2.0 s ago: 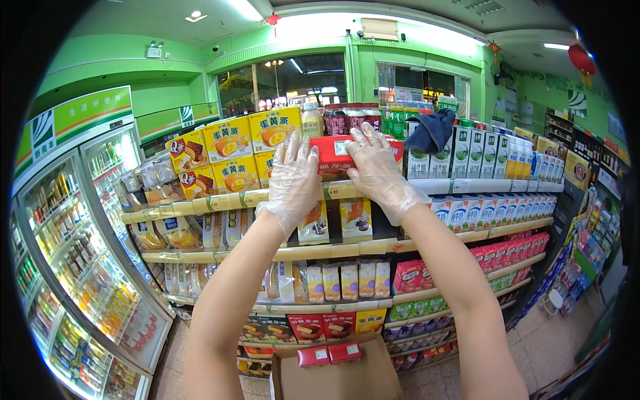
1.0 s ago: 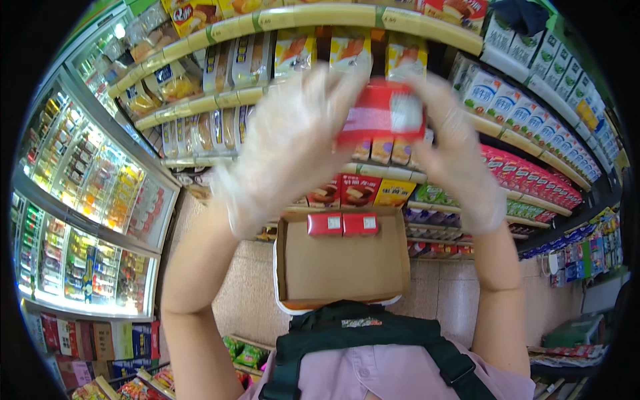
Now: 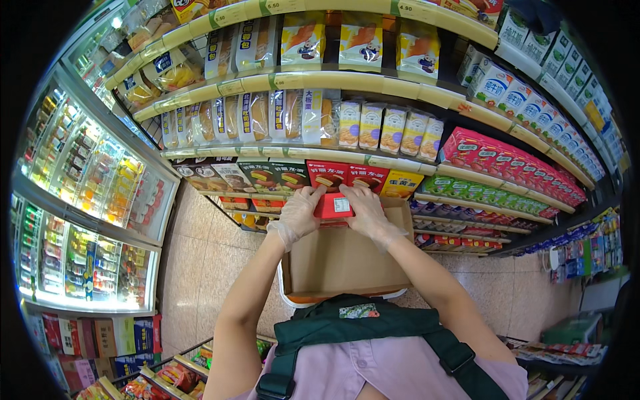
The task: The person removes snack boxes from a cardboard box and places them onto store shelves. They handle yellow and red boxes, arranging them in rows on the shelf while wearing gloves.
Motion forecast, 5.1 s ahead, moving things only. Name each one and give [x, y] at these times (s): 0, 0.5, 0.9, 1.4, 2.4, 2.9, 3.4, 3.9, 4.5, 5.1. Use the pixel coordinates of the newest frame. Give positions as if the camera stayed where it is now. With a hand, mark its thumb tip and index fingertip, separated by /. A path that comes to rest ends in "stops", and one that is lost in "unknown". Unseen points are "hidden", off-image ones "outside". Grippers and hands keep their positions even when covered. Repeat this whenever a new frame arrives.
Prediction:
red Choco Pie box: [470, 7] [470, 7] [461, 5] outside [378, 207] [372, 205] [377, 204] stops
red Choco Pie box: hidden outside outside outside outside outside outside outside outside [381, 224]
left hand: [319, 217]/[323, 189] [331, 207]/[328, 164] [443, 5]/outside outside [364, 234]/[368, 200] [358, 239]/[356, 205] [379, 122]/[394, 74] outside outside [376, 241]/[352, 182]
right hand: [348, 220]/[343, 189] [359, 188]/[359, 156] [496, 12]/outside outside [386, 221]/[397, 202] [380, 221]/[386, 200] [439, 109]/[441, 85] outside outside [360, 228]/[369, 169]

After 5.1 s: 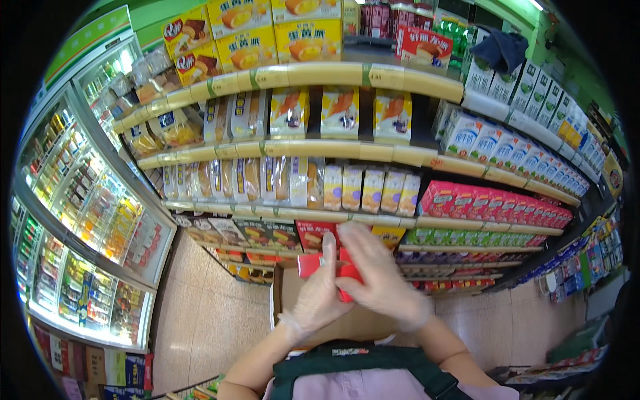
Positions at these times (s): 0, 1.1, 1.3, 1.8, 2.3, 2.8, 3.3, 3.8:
red Choco Pie box: [346, 282] [321, 298] stops
red Choco Pie box: [424, 48] [424, 48] [424, 48] [412, 51] [403, 52] [400, 36] [377, 237] [360, 312]
left hand: [355, 293]/[332, 242] [315, 312]/[301, 289] [312, 312]/[297, 289] [309, 296]/[302, 280] [371, 97]/[370, 57] [406, 51]/[371, 17] [388, 246]/[384, 209] [353, 325]/[343, 296]
right hand: [338, 283]/[344, 232] [329, 307]/[330, 294] [346, 286]/[340, 271] [403, 26]/[418, 16] [392, 40]/[406, 35] [405, 42]/[409, 29] [380, 191]/[391, 152] [367, 326]/[367, 299]

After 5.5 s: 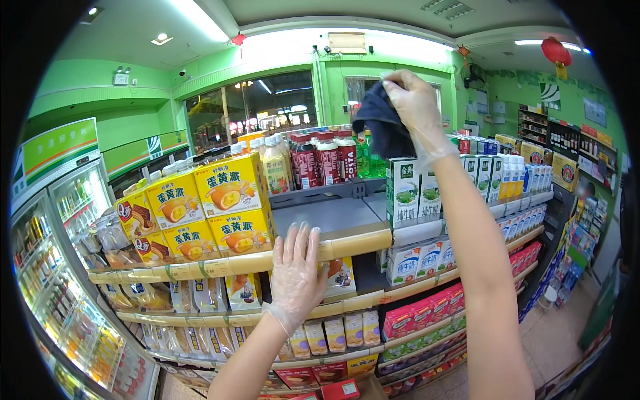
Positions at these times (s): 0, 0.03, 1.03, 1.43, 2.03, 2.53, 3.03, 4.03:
dark blue cloth: [382, 120] [371, 120] [307, 225] [344, 201] [356, 205] [356, 217] [382, 112] hidden
left hand: [324, 268]/[317, 231] [326, 268]/[318, 232] [326, 267]/[319, 232] [328, 269]/[322, 233] [330, 268]/[321, 233] [328, 268]/[321, 230] [323, 266]/[317, 230] outside
right hand: [385, 83]/[382, 80] [377, 79]/[374, 76] [293, 227]/[281, 212] [341, 191]/[323, 188] [356, 205]/[354, 197] [359, 215]/[361, 214] [389, 117]/[380, 96] [370, 383]/[364, 371]

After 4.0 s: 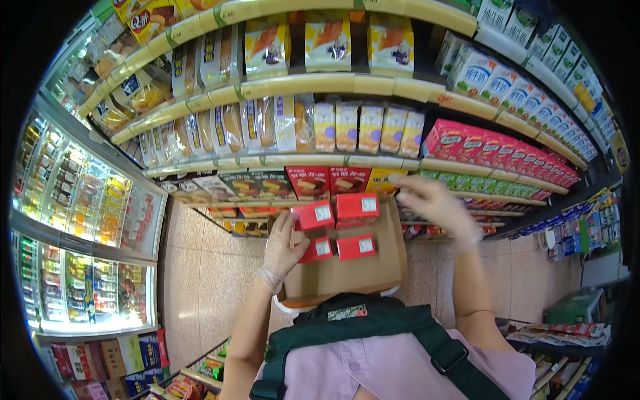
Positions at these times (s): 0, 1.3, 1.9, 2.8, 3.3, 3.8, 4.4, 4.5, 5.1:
red Choco Pie box: [316, 250] [320, 257] [341, 191] [325, 253] [322, 265] stops
red Choco Pie box: [356, 247] [353, 249] [420, 174] [356, 250] [384, 179] outside outside outside outside
left hand: [305, 241]/[291, 213] [316, 265]/[306, 247] [317, 184]/[311, 151] [323, 265]/[311, 242] [350, 206]/[339, 163] outside [392, 12]/outside [401, 15]/outside [352, 172]/[360, 145]
right hand: [401, 199]/[395, 183] [368, 257]/[365, 233] [439, 188]/[430, 141] [365, 256]/[367, 240] [405, 200]/[397, 153] outside outside outside [251, 357]/[239, 351]

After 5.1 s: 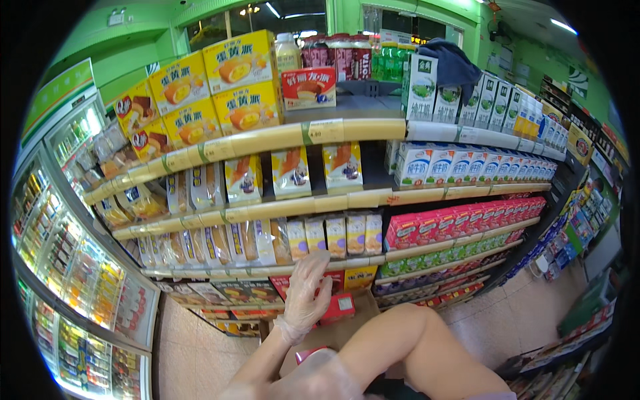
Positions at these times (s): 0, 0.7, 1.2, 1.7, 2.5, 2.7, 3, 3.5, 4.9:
red Choco Pie box: [312, 354] [312, 354] [312, 354] [316, 353] [355, 231] [366, 83] [366, 62] [364, 87] [363, 87]
left hand: [327, 279]/[330, 258] [293, 324]/[291, 308] [288, 348]/[287, 335] [314, 361]/[295, 341] [339, 261]/[314, 207] [365, 113]/[322, 63] [345, 65]/[317, 38] [322, 99]/[318, 67] [311, 290]/[314, 264]
right hand: outside outside outside [341, 354]/[339, 332] [372, 255]/[380, 178] [393, 112]/[378, 40] [375, 67]/[350, 34] [368, 80]/[360, 72] [382, 266]/[375, 254]

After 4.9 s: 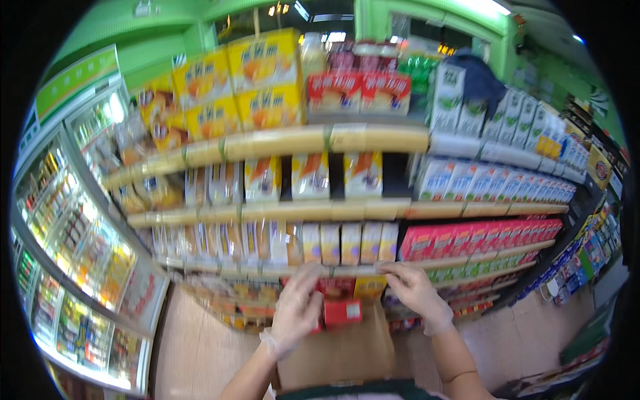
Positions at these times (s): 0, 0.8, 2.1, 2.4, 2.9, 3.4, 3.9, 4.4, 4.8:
red Choco Pie box: hidden [302, 324] [329, 54] [334, 59] [334, 58] [334, 55] [333, 50] [332, 43] [332, 43]
red Choco Pie box: [343, 312] [343, 312] [343, 312] [343, 312] [343, 312] [343, 312] [346, 310] [390, 223] [392, 24]
left hand: [316, 296]/[321, 271] [297, 332]/[283, 306] [355, 130]/[337, 94] [365, 141]/[348, 106] [367, 143]/[350, 102] [327, 314]/[322, 290] [341, 325]/[323, 302] [357, 260]/[343, 204] [378, 69]/[348, 20]
right hand: [388, 278]/[382, 266] [341, 327]/[333, 299] [342, 62]/[351, 42] [346, 59]/[352, 46] [346, 57]/[361, 50] [376, 307]/[374, 289] [354, 320]/[363, 293] [413, 246]/[420, 181] [416, 40]/outside

